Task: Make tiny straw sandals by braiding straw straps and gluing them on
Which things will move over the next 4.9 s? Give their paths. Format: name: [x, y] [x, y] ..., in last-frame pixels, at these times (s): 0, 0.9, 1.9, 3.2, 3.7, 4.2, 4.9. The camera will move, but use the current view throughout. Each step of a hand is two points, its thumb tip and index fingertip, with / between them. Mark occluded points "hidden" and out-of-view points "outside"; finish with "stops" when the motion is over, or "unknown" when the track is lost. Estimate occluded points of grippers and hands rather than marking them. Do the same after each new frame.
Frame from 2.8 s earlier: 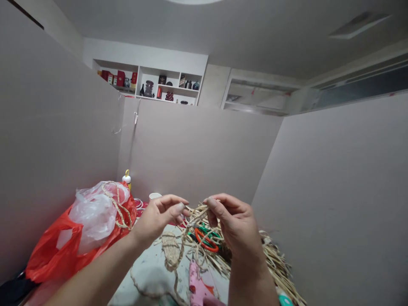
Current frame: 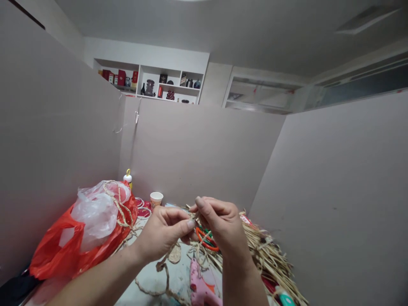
braided straw cord: [193, 220] [193, 217] [179, 211] [200, 215] [208, 200] [203, 201] [206, 206]
left hand: [199, 222]/[196, 232] [192, 208]/[197, 223] [180, 208]/[185, 211] [189, 216]/[188, 223] [177, 198]/[171, 196] [176, 224]/[174, 232] [162, 237]/[164, 242]
right hand: [195, 201]/[191, 216] [205, 194]/[197, 205] [221, 200]/[217, 200] [219, 226]/[220, 240] [232, 211]/[231, 219] [221, 199]/[218, 203] [229, 197]/[228, 199]

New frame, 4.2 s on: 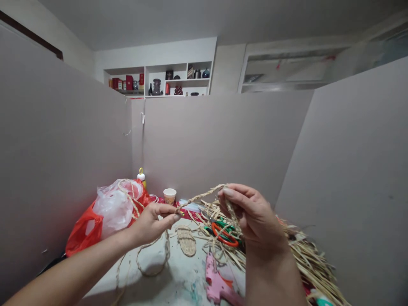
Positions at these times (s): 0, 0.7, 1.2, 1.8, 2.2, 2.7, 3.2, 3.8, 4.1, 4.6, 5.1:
braided straw cord: [207, 193] [210, 198] [192, 191] [223, 189] [209, 190] [195, 209] [195, 210] [187, 200] [186, 205] [188, 202] [190, 203]
left hand: [181, 216]/[181, 224] [168, 228]/[171, 233] [150, 209]/[153, 209] [154, 228]/[146, 235] unknown
right hand: [222, 190]/[221, 195] [232, 187]/[232, 190] [210, 190]/[212, 192] [243, 183]/[244, 186] [216, 192]/[215, 196] [194, 216]/[197, 226] [193, 214]/[200, 224] [186, 201]/[185, 209] [186, 202]/[183, 208] [188, 200]/[186, 208] [194, 195]/[191, 203]

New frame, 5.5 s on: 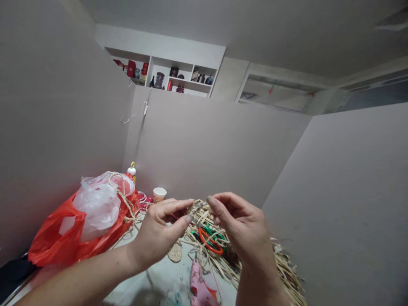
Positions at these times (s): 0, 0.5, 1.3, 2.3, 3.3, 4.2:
braided straw cord: [193, 212] [193, 212] [196, 221] [197, 216] [175, 199] [184, 210]
pink hot glue gun: [200, 289] [200, 289] [200, 289] [200, 289] [201, 296] [275, 292]
left hand: [192, 218]/[197, 204] [192, 218]/[198, 205] [197, 221]/[193, 220] [196, 221]/[188, 219] [179, 199]/[172, 197] [192, 215]/[182, 213]
right hand: [206, 198]/[210, 211] [214, 194]/[215, 212] [198, 221]/[198, 230] [199, 211]/[201, 216] [213, 297]/[218, 305] [233, 289]/[233, 280]

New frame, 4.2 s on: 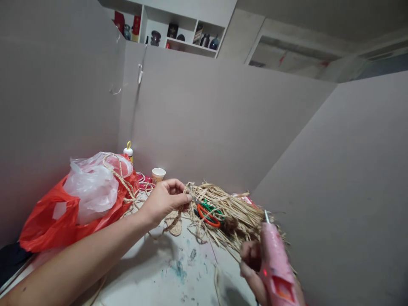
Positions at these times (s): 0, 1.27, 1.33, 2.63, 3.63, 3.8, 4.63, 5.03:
braided straw cord: [188, 192] [205, 233] [205, 231] [219, 240] [209, 251] [205, 248] [198, 262] [193, 268]
pink hot glue gun: [277, 263] [239, 220] [237, 218] [247, 226] [234, 228] [227, 230] [226, 240] [225, 242]
left hand: [197, 198]/[185, 195] [205, 244]/[206, 239] [205, 243]/[206, 238] [227, 250]/[220, 254] [209, 264]/[203, 257] [209, 263]/[201, 257] [199, 268]/[198, 276] [203, 255]/[202, 277]

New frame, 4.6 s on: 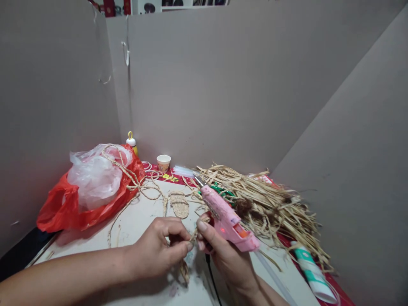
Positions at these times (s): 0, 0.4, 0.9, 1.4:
braided straw cord: [193, 241] [183, 247] [183, 253] [186, 240]
left hand: [193, 247]/[193, 255] [191, 234]/[194, 256] [189, 244]/[192, 254] [186, 231]/[191, 241]
right hand: [200, 221]/[197, 230] [195, 228]/[200, 247] [194, 231]/[199, 250] [199, 218]/[204, 241]

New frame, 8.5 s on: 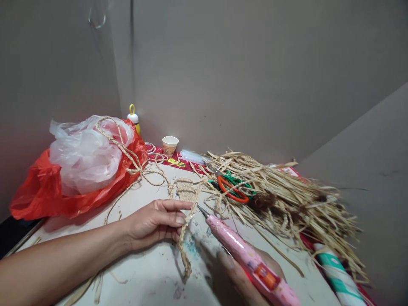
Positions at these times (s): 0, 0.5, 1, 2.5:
right hand: [221, 251]/[208, 226] [221, 247]/[210, 222] [219, 246]/[212, 229] [222, 240]/[215, 241]

